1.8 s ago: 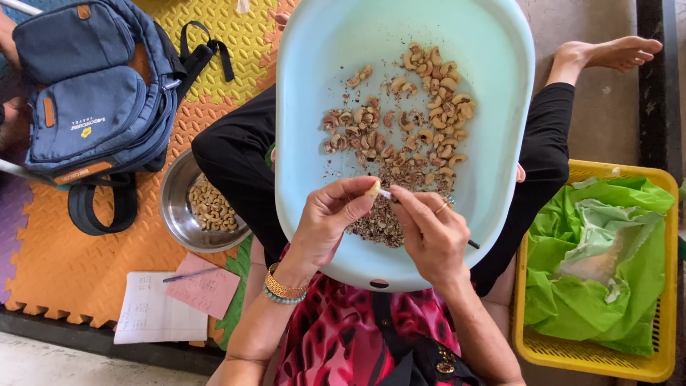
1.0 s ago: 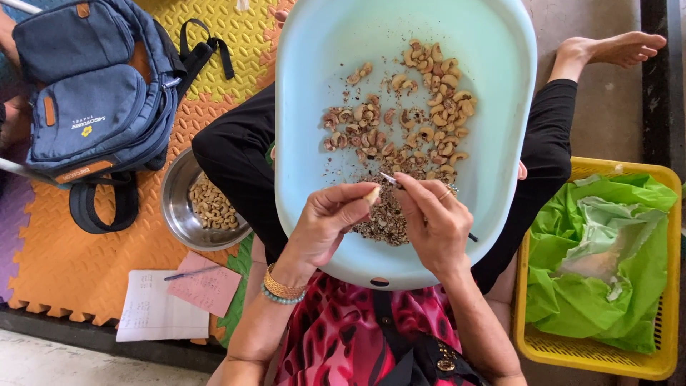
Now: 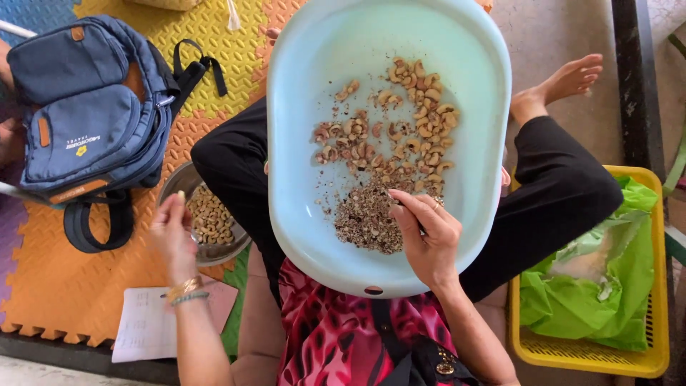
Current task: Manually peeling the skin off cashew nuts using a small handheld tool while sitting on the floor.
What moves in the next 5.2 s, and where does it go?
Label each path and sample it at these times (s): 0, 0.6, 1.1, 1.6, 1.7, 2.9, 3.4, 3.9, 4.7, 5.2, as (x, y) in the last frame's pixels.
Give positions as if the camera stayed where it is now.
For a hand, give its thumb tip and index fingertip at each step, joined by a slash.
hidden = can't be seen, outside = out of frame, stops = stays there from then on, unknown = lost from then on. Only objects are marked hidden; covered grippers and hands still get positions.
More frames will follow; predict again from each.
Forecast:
small black-handled peeling knife: (418, 223) (423, 221) (422, 215) (421, 208) (421, 204) (413, 212) (417, 214) (413, 207) (411, 205) (412, 216)
cashew nut: hidden hidden (391, 116) (382, 183) (384, 185) (380, 181) (378, 186) (370, 194) (379, 201) (375, 191)
left hand: (181, 195)/(177, 196) (378, 101)/(382, 87) (391, 128)/(398, 114) (383, 198)/(390, 176) (386, 200)/(392, 177) (371, 187)/(369, 179) (371, 195)/(371, 186) (360, 199)/(361, 191) (373, 205)/(374, 193) (371, 205)/(367, 193)
right hand: (398, 204)/(390, 194) (400, 204)/(394, 192) (420, 191)/(412, 177) (402, 191)/(399, 175) (400, 191)/(400, 179) (397, 199)/(392, 186) (395, 199)/(391, 188) (394, 190)/(385, 176) (388, 204)/(387, 193) (396, 201)/(388, 191)

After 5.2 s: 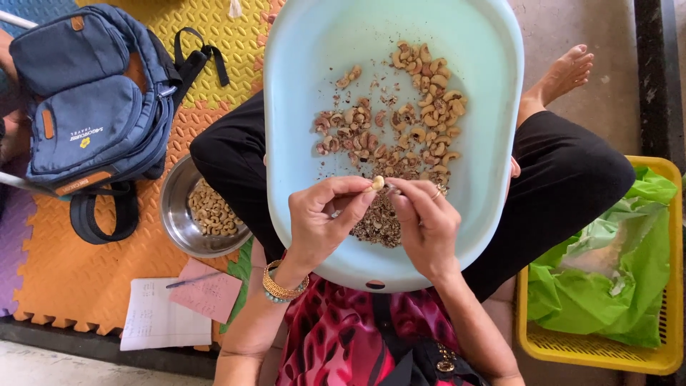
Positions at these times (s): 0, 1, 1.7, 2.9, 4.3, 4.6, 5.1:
cashew nut: (376, 183) (383, 200) (382, 204) (377, 195) (361, 190) stops
left hand: (372, 197)/(368, 185) (376, 211)/(376, 201) (376, 215)/(376, 197) (374, 201)/(376, 184) (359, 197)/(360, 180) (356, 196)/(358, 180) (352, 195)/(355, 180)
right hand: (399, 194)/(390, 183) (400, 182)/(390, 171) (388, 205)/(384, 199) (392, 189)/(385, 185) (382, 201)/(374, 190) (380, 197)/(373, 185) (391, 187)/(383, 173)

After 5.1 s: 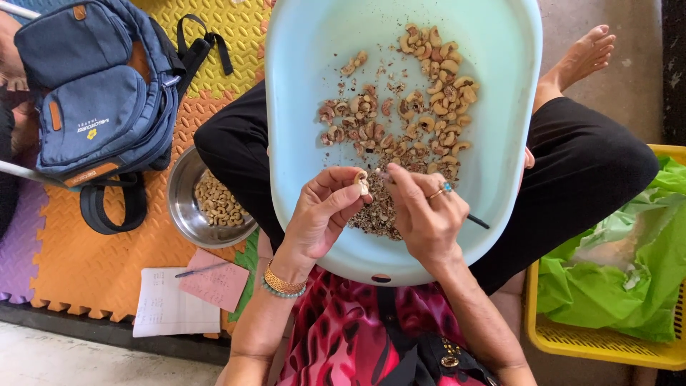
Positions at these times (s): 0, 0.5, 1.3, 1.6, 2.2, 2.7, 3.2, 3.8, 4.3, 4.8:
small black-handled peeling knife: (431, 199) (417, 203) (414, 203) (416, 204) (420, 205) (422, 194) (415, 206) stops
left hand: (356, 188)/(360, 173) (363, 191)/(360, 172) (364, 192)/(357, 174) (366, 196)/(357, 176) (368, 199)/(359, 180) (365, 199)/(360, 181) (357, 194)/(360, 178) (362, 200)/(362, 178) (363, 203)/(361, 180) (358, 199)/(357, 182)
right hand: (397, 180)/(389, 166) (381, 191)/(374, 183) (383, 191)/(376, 181) (380, 194)/(373, 184) (382, 192)/(375, 182) (394, 176)/(388, 167) (386, 197)/(379, 189) (383, 203)/(376, 193) (385, 201)/(376, 193) (377, 201)/(372, 190)

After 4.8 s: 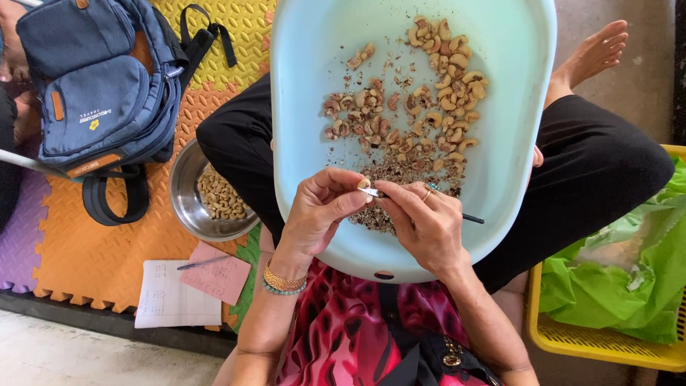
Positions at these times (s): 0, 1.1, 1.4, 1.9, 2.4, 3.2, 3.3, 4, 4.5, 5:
small black-handled peeling knife: (419, 205) (433, 195) (428, 198) (425, 197) (421, 203) (429, 194) (426, 195) (417, 201) (422, 202) (414, 202)
left hand: (363, 195)/(362, 178) (365, 200)/(362, 186) (369, 195)/(367, 179) (367, 186)/(364, 170) (364, 187)/(360, 172) (370, 196)/(367, 181) (365, 193)/(363, 178) (364, 190)/(366, 182) (371, 204)/(369, 183) (375, 207)/(373, 178)
right hand: (383, 197)/(378, 186) (398, 182)/(391, 169) (392, 183)/(389, 173) (398, 184)/(389, 170) (391, 193)/(385, 182) (402, 179)/(399, 169) (403, 180)/(396, 170) (383, 190)/(383, 179) (387, 190)/(385, 181) (383, 196)/(381, 186)

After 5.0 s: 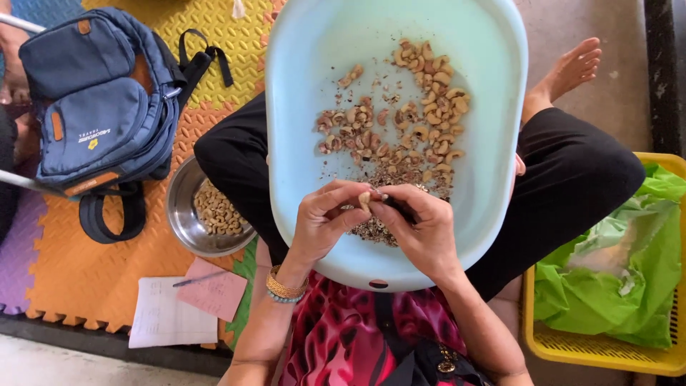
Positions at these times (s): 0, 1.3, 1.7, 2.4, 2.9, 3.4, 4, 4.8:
small black-handled peeling knife: (402, 209) (413, 221) (413, 222) (412, 220) (413, 220) (412, 218) (409, 218) (416, 216)
left hand: (366, 215)/(363, 188) (359, 207)/(364, 178) (360, 208)/(364, 182) (360, 208)/(365, 182) (356, 205)/(362, 181) (355, 206)/(363, 180) (355, 206)/(363, 183) (356, 200)/(362, 176)

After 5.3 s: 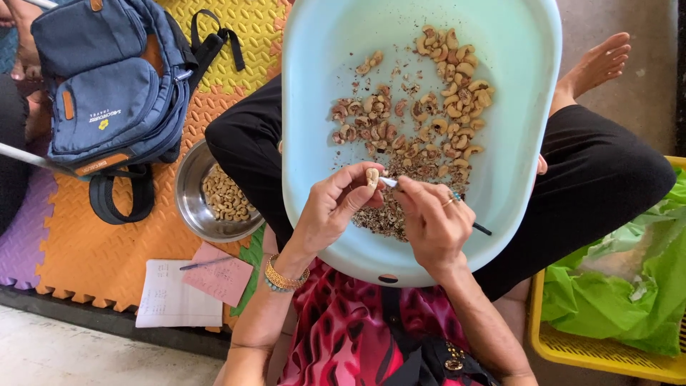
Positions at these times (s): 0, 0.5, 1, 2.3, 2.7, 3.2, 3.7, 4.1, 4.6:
small black-handled peeling knife: (434, 205) (485, 188) (485, 188) (458, 177) (442, 193) (427, 217) (434, 218) (432, 220) (425, 218)
cashew nut: (372, 178) (183, 160) hidden hidden hidden hidden hidden hidden hidden
cashew nut: hidden hidden hidden (422, 172) (403, 190) (378, 188) (377, 188) (374, 186) (374, 183)
left hand: (369, 189)/(381, 170) (186, 166)/(188, 158) (238, 130)/(222, 116) (419, 181)/(431, 164) (402, 204)/(411, 179) (378, 199)/(384, 176) (375, 203)/(382, 177) stops
right hand: (401, 187)/(402, 178) (503, 168)/(496, 151) (504, 164)/(500, 148) (436, 169)/(436, 164) (415, 185)/(421, 184) (398, 208)/(390, 197) (402, 206)/(392, 196) (398, 209)/(390, 198) (403, 204)/(391, 192)

